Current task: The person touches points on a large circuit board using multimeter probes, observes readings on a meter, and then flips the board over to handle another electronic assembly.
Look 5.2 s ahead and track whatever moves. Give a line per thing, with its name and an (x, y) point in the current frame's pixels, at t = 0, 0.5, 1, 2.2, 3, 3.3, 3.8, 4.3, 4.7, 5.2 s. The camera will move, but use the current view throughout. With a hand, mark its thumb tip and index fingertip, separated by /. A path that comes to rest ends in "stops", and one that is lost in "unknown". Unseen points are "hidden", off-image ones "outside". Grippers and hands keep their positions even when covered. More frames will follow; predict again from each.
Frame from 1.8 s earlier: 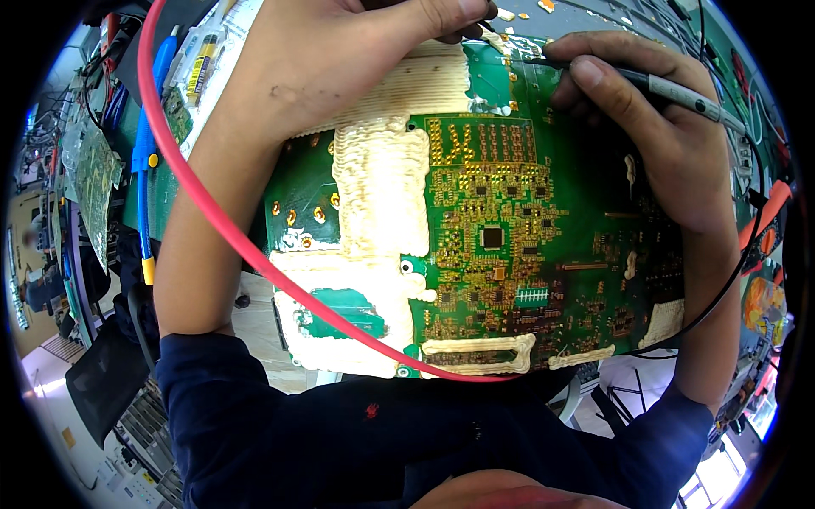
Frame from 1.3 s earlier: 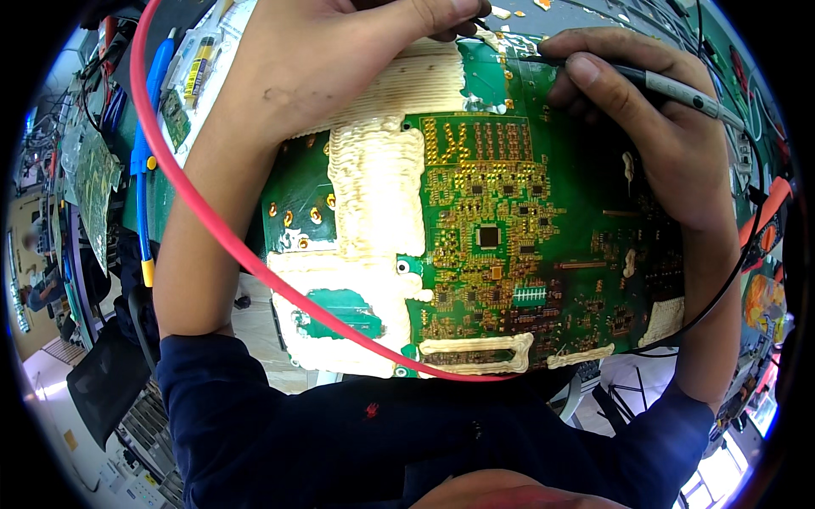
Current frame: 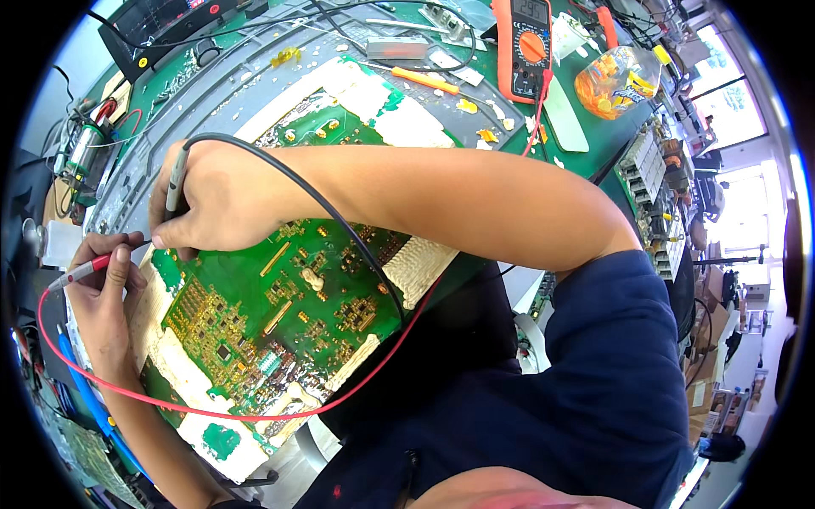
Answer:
red multimeter probe: (92, 267) (93, 270) (103, 260) (153, 265) (151, 276) (154, 275) (129, 286) (109, 296) (104, 297) (118, 291)
black multimeter probe with grey grip: (176, 188) (177, 189) (196, 172) (203, 195) (199, 198) (208, 188) (214, 181) (199, 186) (200, 189) (203, 170)
left hand: (123, 244)/(124, 246) (123, 247)/(125, 250) (129, 248)/(131, 244) (139, 261)/(137, 255) (137, 270)/(136, 263) (141, 266)/(139, 260) (150, 268)/(141, 259) (144, 282)/(145, 271) (134, 285)/(134, 277) (143, 278)/(145, 258)
right hand: (164, 244)/(169, 246) (160, 245)/(170, 247) (165, 231)/(174, 228) (188, 236)/(195, 241) (182, 239)/(192, 246) (190, 231)/(199, 238) (200, 237)/(206, 237) (178, 257)/(180, 255) (169, 265)/(182, 264) (175, 217)/(190, 229)

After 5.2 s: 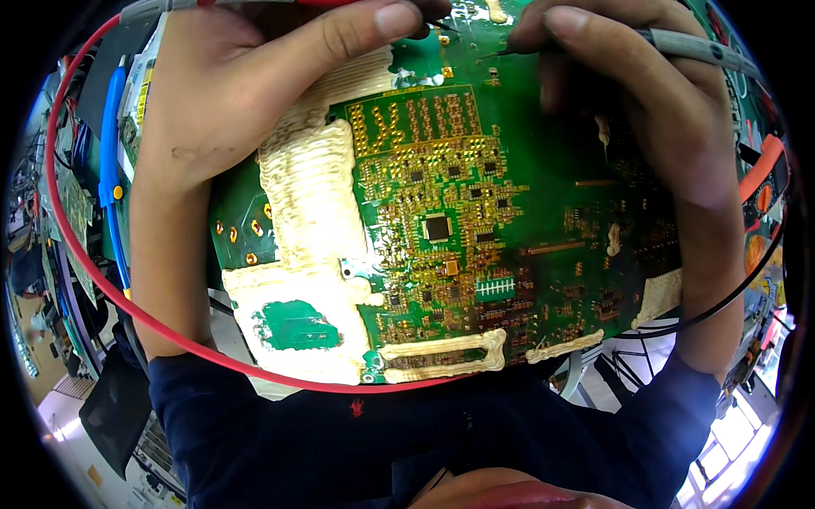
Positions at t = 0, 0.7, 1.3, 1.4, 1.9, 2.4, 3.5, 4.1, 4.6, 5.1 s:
red multimeter probe: (306, 3) (443, 33) (439, 33) (432, 32) (258, 2) outside (649, 452) (681, 352) (697, 341) (712, 206)
black multimeter probe with grey grip: (662, 42) (653, 37) (650, 31) (645, 28) outside outside (612, 443) (647, 374) (671, 380) (695, 231)
left hand: (393, 15)/outside (393, 29)/(390, 5) (388, 31)/(388, 9) (384, 29)/(386, 8) (356, 32)/(359, 19) (356, 26)/(367, 18) (661, 422)/(721, 427) outside (588, 505)/(605, 503) (573, 490)/(586, 484)
right hand: (548, 10)/(514, 37) (549, 13)/(513, 40) (551, 23)/(512, 42) (554, 29)/(512, 42) (463, 29)/(442, 50) (419, 22)/(406, 46) (612, 462)/(638, 443) (651, 377)/(655, 357) (674, 360)/(682, 338) (707, 210)/(716, 198)

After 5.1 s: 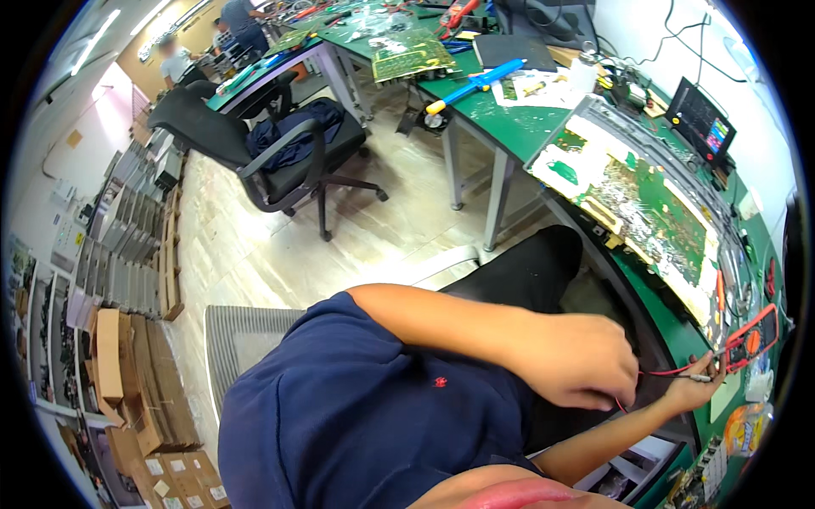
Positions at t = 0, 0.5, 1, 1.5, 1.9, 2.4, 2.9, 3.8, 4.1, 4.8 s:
red multimeter probe: (716, 356) (717, 334) (719, 336) (724, 337) (718, 342) (719, 338) (713, 326) (739, 286) hidden hidden
black multimeter probe with grey grip: (698, 377) (706, 374) (701, 373) (696, 381) (688, 388) (685, 385) (683, 374) (738, 311) hidden hidden
left hand: (604, 415)/(619, 409) (557, 281)/(691, 224) (291, 308)/(507, 24) (325, 287)/(485, 51) (426, 219)/(485, 73) (514, 226)/(559, 106) (653, 280)/(704, 196) (580, 223)/(601, 200) (580, 228)/(604, 208) (552, 202)/(571, 177)
right hand: (711, 354)/(720, 355) (710, 345)/(720, 345) (710, 340)/(718, 342) (708, 348)/(717, 350) (700, 357)/(708, 357) (700, 353)/(708, 354) (697, 344)/(705, 345) (744, 306)/(745, 289) (723, 310)/(724, 260) (671, 313)/(700, 281)

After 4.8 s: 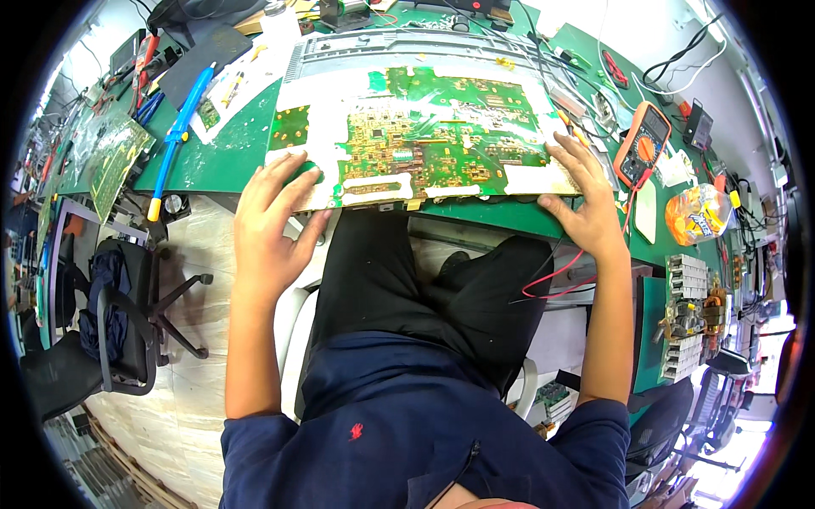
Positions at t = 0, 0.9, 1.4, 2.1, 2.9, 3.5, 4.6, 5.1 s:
large green circuit board: (420, 137) (417, 36) (423, 24) (416, 23) (415, 28) (414, 30) stops
left hand: (317, 210)/(314, 170) outside outside (283, 0)/(255, 4) (283, 19)/(291, 36) (280, 20)/(288, 45) (280, 21)/(292, 39) (263, 26)/(290, 40)
right hand: (535, 200)/(547, 147) (560, 13)/(574, 19) (571, 34)/(562, 42) (511, 53)/(548, 56) (514, 53)/(545, 55) (517, 49)/(538, 55) (553, 46)/(535, 47) (565, 45)/(537, 45)

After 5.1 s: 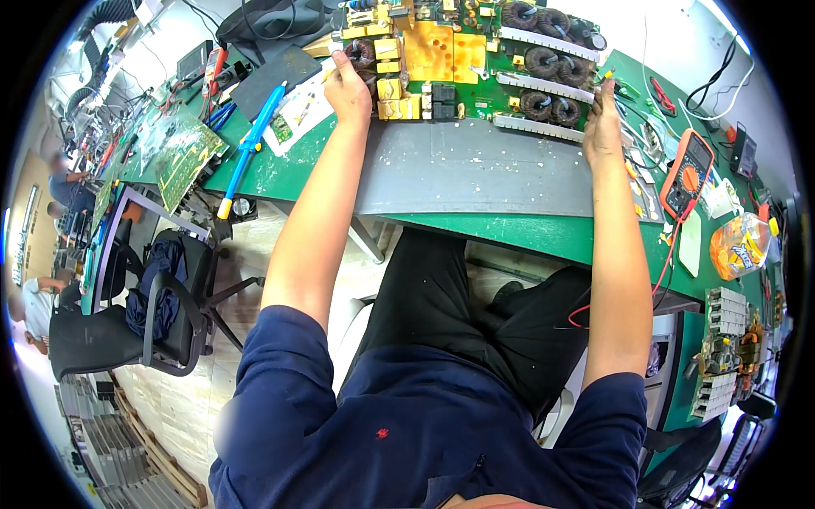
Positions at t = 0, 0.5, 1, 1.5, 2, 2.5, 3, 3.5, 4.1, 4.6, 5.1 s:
right hand: (612, 75)/(587, 76) (615, 77)/(591, 76) (602, 75)/(586, 78) (618, 77)/(592, 76) (615, 77)/(588, 78) (627, 82)/(588, 85) (621, 79)/(587, 84) (619, 84)/(593, 88) (628, 84)/(595, 91) (626, 80)/(598, 88) (618, 78)/(598, 80)

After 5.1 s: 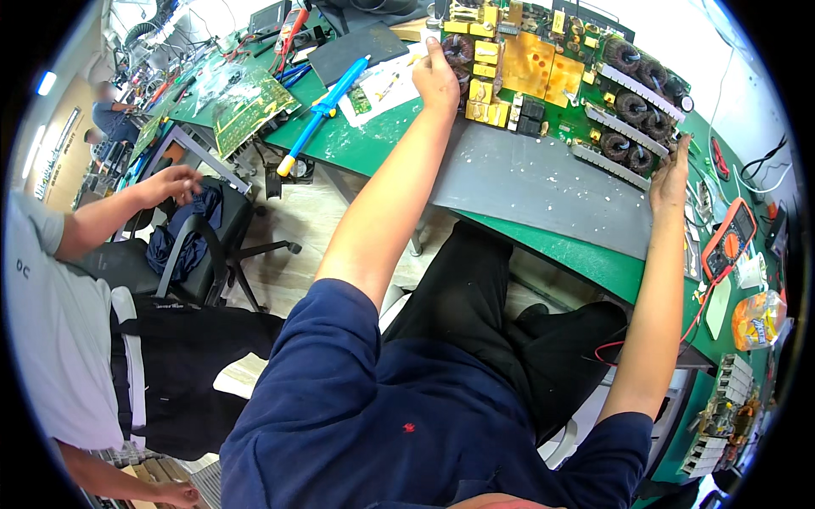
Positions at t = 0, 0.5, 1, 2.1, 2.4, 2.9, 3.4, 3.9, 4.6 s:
left hand: (425, 38)/(451, 54) (426, 38)/(451, 59) (420, 38)/(449, 57) (421, 37)/(447, 57) (470, 40)/(428, 32) (496, 52)/(468, 22) (493, 52)/(471, 24) (483, 52)/(461, 20) (479, 49)/(445, 17)
right hand: (687, 132)/(666, 129) (693, 140)/(666, 130) (695, 142)/(669, 132) (698, 144)/(664, 133) stops

